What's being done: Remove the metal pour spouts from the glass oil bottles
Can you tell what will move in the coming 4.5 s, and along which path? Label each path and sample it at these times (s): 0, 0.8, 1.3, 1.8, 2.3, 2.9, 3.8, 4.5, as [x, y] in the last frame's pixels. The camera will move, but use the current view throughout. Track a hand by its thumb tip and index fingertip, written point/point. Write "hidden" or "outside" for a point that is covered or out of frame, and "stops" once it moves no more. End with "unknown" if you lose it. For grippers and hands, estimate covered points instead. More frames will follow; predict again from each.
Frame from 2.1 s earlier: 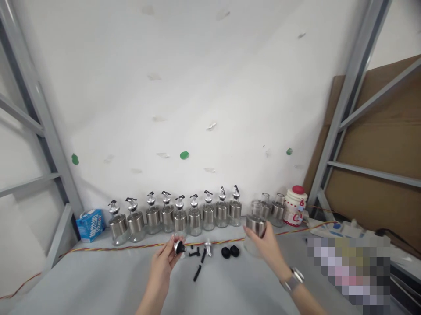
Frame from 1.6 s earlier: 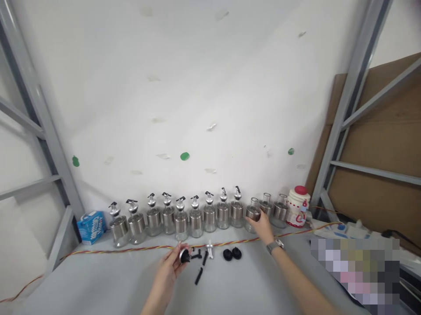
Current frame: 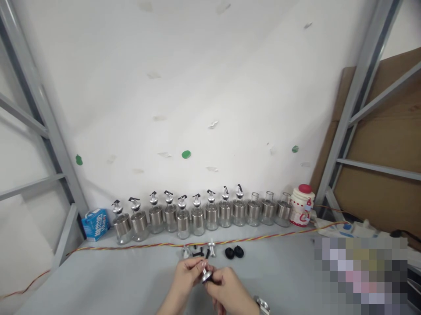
metal pour spout: [206, 274] [207, 272] [206, 273] [204, 278] [199, 267] [202, 271] [202, 268] [175, 252]
black spout stopper cap: [209, 278] [210, 279] [209, 279] [205, 285] [201, 273] [204, 276] [205, 273] [218, 255]
left hand: [209, 262]/[211, 271] [204, 261]/[208, 256] [207, 261]/[205, 260] [205, 266]/[205, 265] [202, 256]/[199, 257] [205, 258]/[203, 260] [205, 256]/[204, 259] [175, 252]/[176, 248]
right hand: [205, 283]/[211, 299] [212, 277]/[207, 293] [206, 284]/[204, 289] [207, 287]/[202, 297] [203, 279]/[199, 277] [204, 278]/[203, 294] [204, 279]/[208, 293] [221, 253]/[227, 273]

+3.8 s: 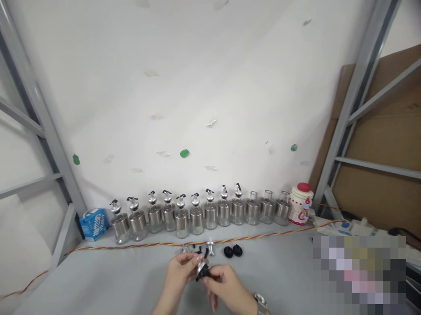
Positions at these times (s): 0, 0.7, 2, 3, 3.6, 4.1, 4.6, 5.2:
glass oil bottle with steel sleeve: [224, 212] [224, 212] [218, 235] [210, 291] [208, 285] [215, 292] [208, 286] [213, 285]
metal pour spout: [201, 267] [174, 251] [178, 258] stops
metal pour spout: [224, 192] [224, 192] [238, 208] [190, 256] [192, 258] [193, 255] [191, 256] [172, 247]
black spout stopper cap: [203, 272] [216, 254] stops
black spout stopper cap: hidden hidden hidden [193, 261] [194, 262] [195, 259] [193, 261] [177, 249]
left hand: [203, 255]/[203, 259] [174, 251]/[175, 248] [183, 245]/[185, 245] [190, 246]/[191, 245] [194, 246]/[194, 247] [192, 245]/[197, 247] [192, 246]/[194, 247] [170, 240]/[172, 239]
right hand: [202, 278]/[207, 292] [219, 252]/[226, 272] [220, 236]/[225, 221] [209, 277]/[201, 302] [203, 304]/[206, 286] [213, 274]/[208, 299] [209, 306]/[211, 287] [216, 303]/[217, 286]

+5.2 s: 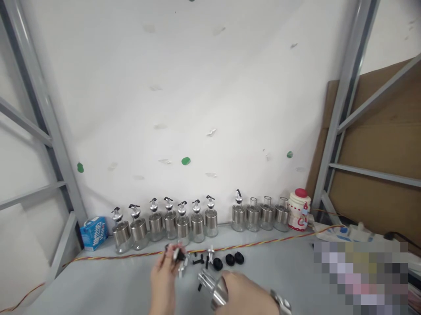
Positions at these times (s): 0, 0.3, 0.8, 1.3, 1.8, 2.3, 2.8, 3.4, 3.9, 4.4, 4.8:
glass oil bottle with steel sleeve: [217, 291] [231, 231] [226, 224] [226, 219] stops
metal pour spout: [176, 254] [182, 257] [188, 264] [188, 264] [203, 269] [213, 283] [215, 276] [214, 276] [215, 275] [213, 282] [216, 289]
black spout stopper cap: [180, 255] [186, 260] [191, 266] [191, 267] [205, 278] hidden hidden hidden hidden hidden [220, 291]
left hand: [173, 247]/[175, 246] [180, 250]/[181, 249] [188, 253]/[189, 254] [189, 254]/[190, 255] [206, 264]/[205, 257] [214, 270]/[216, 271] [215, 274]/[214, 264] [211, 271]/[213, 284] [213, 271]/[214, 279] [210, 275]/[211, 261] [211, 280]/[207, 282]
right hand: [220, 310]/[221, 292] [224, 231]/[229, 219] [224, 226]/[229, 212] [225, 241]/[220, 235] [201, 294]/[198, 261] [211, 306]/[202, 280] [208, 286]/[206, 276] [224, 280]/[210, 275] [221, 283]/[209, 270] [213, 302]/[208, 288] [213, 308]/[210, 295]

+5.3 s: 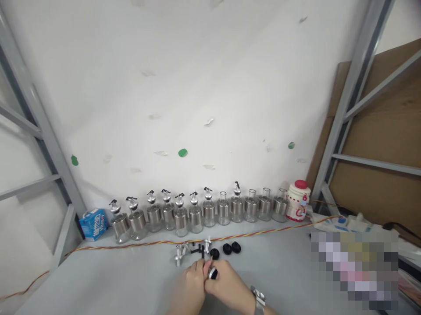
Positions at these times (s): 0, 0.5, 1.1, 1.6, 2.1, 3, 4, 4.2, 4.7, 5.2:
metal pour spout: [212, 273] [212, 270] [213, 267] [216, 269] [214, 269] [212, 272] [216, 254] [214, 256] [208, 257] [211, 272]
black spout stopper cap: [214, 275] [215, 270] [216, 268] [220, 269] [217, 270] [218, 275] [222, 254] [221, 257] [219, 264] [217, 271]
left hand: [203, 265]/[207, 269] [206, 262]/[212, 266] [209, 256]/[215, 270] [211, 263]/[214, 274] [208, 259]/[212, 268] [206, 259]/[209, 272] [193, 249]/[194, 261] [195, 256]/[190, 261] [201, 261]/[205, 266] [214, 277]/[211, 274]

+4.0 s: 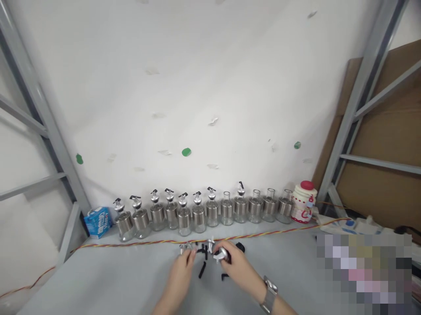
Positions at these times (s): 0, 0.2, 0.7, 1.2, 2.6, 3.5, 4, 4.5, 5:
metal pour spout: [220, 255] [218, 257] [212, 258] [215, 274] [210, 274] [199, 260] [194, 255] [200, 267] [200, 267]
black spout stopper cap: [226, 255] [225, 259] [223, 265] [221, 273] [215, 270] [229, 261] stops
left hand: [196, 249]/[197, 261] [198, 256]/[193, 261] [205, 262]/[209, 267] [218, 278]/[214, 275] [206, 249]/[203, 277] unknown
right hand: [226, 262]/[215, 254] [221, 263]/[212, 253] [214, 258]/[208, 252] [213, 251]/[217, 272] [219, 260]/[220, 275] [230, 275]/[231, 273] [229, 227]/[230, 221] [237, 203]/[245, 196] [238, 206]/[247, 202]

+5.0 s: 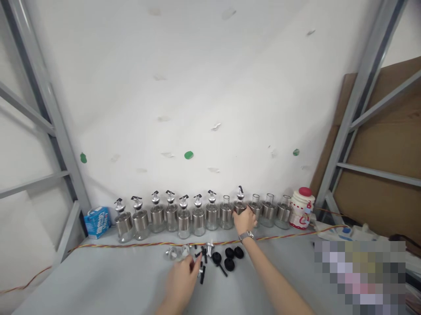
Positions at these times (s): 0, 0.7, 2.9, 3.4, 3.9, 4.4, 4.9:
glass oil bottle with steel sleeve: [240, 210] [211, 271] [217, 287] [224, 287] [229, 286] [229, 277] [242, 225]
metal pour spout: [240, 193] [210, 227] [197, 263] [198, 261] [200, 262] [198, 256] [193, 255]
left hand: [199, 255]/[196, 272] [196, 248]/[198, 241] [193, 255]/[192, 258] [193, 255]/[194, 258] [194, 254]/[198, 260] [194, 250]/[198, 255] [190, 244]/[189, 265]
right hand: [237, 209]/[247, 206] [213, 273]/[213, 255] [223, 314]/[220, 292] [226, 314]/[223, 297] outside/[233, 294] [240, 293]/[230, 269] [239, 230]/[240, 220]

